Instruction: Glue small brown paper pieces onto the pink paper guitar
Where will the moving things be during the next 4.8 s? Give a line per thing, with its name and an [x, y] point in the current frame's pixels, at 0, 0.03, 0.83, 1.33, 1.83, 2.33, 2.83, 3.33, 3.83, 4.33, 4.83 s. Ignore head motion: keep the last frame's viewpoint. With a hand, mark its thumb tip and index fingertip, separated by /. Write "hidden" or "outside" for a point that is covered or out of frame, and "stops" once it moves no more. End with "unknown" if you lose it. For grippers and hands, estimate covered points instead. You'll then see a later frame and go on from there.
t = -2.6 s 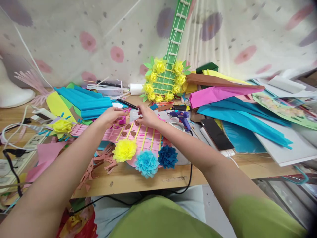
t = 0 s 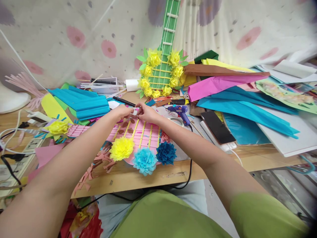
small brown paper leaf sprig: [135, 114] [135, 114] [136, 114] [138, 116] [138, 116] [139, 115] [138, 117] [138, 117] [138, 117] [137, 117] [140, 119]
left hand: [135, 113]/[131, 112] [135, 113]/[131, 112] [137, 121]/[136, 108] [132, 99]/[128, 97] [137, 119]/[139, 106] [139, 118]/[141, 106] [128, 107]/[126, 103] [133, 122]/[134, 119] [132, 124]/[136, 121] [132, 118]/[136, 114] [138, 119]/[138, 120]
right hand: [140, 117]/[135, 109] [140, 117]/[135, 109] [140, 115]/[136, 106] [168, 108]/[170, 102] [170, 118]/[169, 112] [170, 119]/[169, 113] [197, 109]/[197, 106] [175, 115]/[182, 110] [176, 115]/[182, 111] [183, 108]/[190, 102] [142, 121]/[141, 111]

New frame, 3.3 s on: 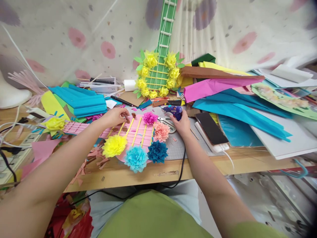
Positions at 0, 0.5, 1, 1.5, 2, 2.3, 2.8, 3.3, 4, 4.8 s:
left hand: [127, 121]/[129, 118] [127, 122]/[130, 119] [127, 116]/[131, 112] [132, 118]/[132, 118] [133, 116]/[128, 110] [135, 122]/[130, 112] [133, 120]/[130, 113] [129, 119]/[126, 112] [142, 120]/[140, 112] [134, 118]/[126, 110]
right hand: [169, 115]/[177, 111] [171, 116]/[177, 111] [176, 108]/[183, 103] [136, 119]/[136, 110] [134, 118]/[133, 110] [134, 118]/[133, 110] [133, 120]/[133, 110] [138, 117]/[135, 106] [142, 117]/[137, 107] [168, 115]/[173, 113]

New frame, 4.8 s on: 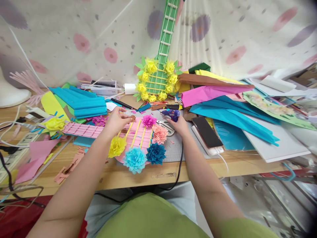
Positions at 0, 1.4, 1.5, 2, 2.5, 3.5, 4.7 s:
blue-purple hot glue gun: [172, 114] [146, 115] [146, 116] [147, 114] [147, 115] [147, 116] hidden
small brown paper leaf sprig: [134, 119] [128, 121] [128, 121] [128, 122] [128, 122] [127, 121] [134, 113]
left hand: [134, 120]/[126, 112] [125, 120]/[114, 114] [126, 120]/[114, 114] [126, 121]/[115, 114] [127, 122]/[115, 115] [126, 120]/[115, 115] [136, 113]/[137, 91]
right hand: [167, 118]/[172, 117] [142, 122]/[143, 120] [142, 122]/[143, 120] [142, 121]/[142, 118] [143, 121]/[142, 117] [142, 123]/[142, 119] [163, 106]/[170, 98]

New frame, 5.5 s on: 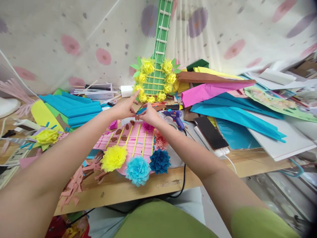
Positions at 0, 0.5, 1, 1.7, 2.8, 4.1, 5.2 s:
small brown paper leaf sprig: [136, 118] [136, 118] [135, 119] [134, 121] stops
left hand: [135, 115]/[139, 87] [137, 118]/[136, 94] [134, 120]/[136, 98] [132, 122]/[136, 102] [135, 112]/[132, 107] [123, 115]/[120, 122] [129, 128]/[125, 120]
right hand: [137, 118]/[142, 107] [136, 118]/[140, 111] [133, 120]/[140, 112] [132, 121]/[138, 115] [136, 125]/[137, 117] [192, 108]/[194, 108] [175, 112]/[176, 111]

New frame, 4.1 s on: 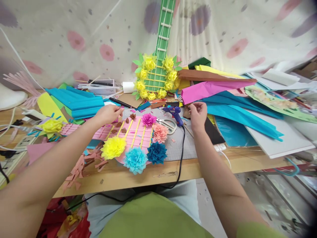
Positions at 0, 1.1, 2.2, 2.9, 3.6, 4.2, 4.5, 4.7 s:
left hand: [123, 109]/[120, 116] [129, 121]/[125, 113] [129, 121]/[125, 115] [129, 122]/[123, 117] [124, 119]/[120, 113] [134, 120]/[126, 114] stops
right hand: [191, 104]/[193, 104] [173, 107]/[175, 107] [130, 122]/[133, 115] [129, 123]/[132, 116] [134, 119]/[131, 112] [133, 124]/[127, 114] [134, 123]/[128, 113] [137, 120]/[132, 110]

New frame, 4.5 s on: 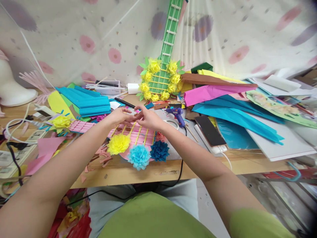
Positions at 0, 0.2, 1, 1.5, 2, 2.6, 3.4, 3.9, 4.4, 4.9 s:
blue-purple hot glue gun: [177, 113] [177, 113] [177, 113] [177, 113] [177, 111] [149, 111] [149, 112] [152, 109] stops
right hand: [139, 122]/[133, 111] [141, 119]/[137, 109] [138, 120]/[135, 111] [186, 90]/[191, 89] [173, 114]/[176, 114] [146, 118]/[146, 114] [145, 118]/[145, 115] [149, 116]/[150, 113] [147, 117]/[148, 115] [148, 116]/[147, 112]

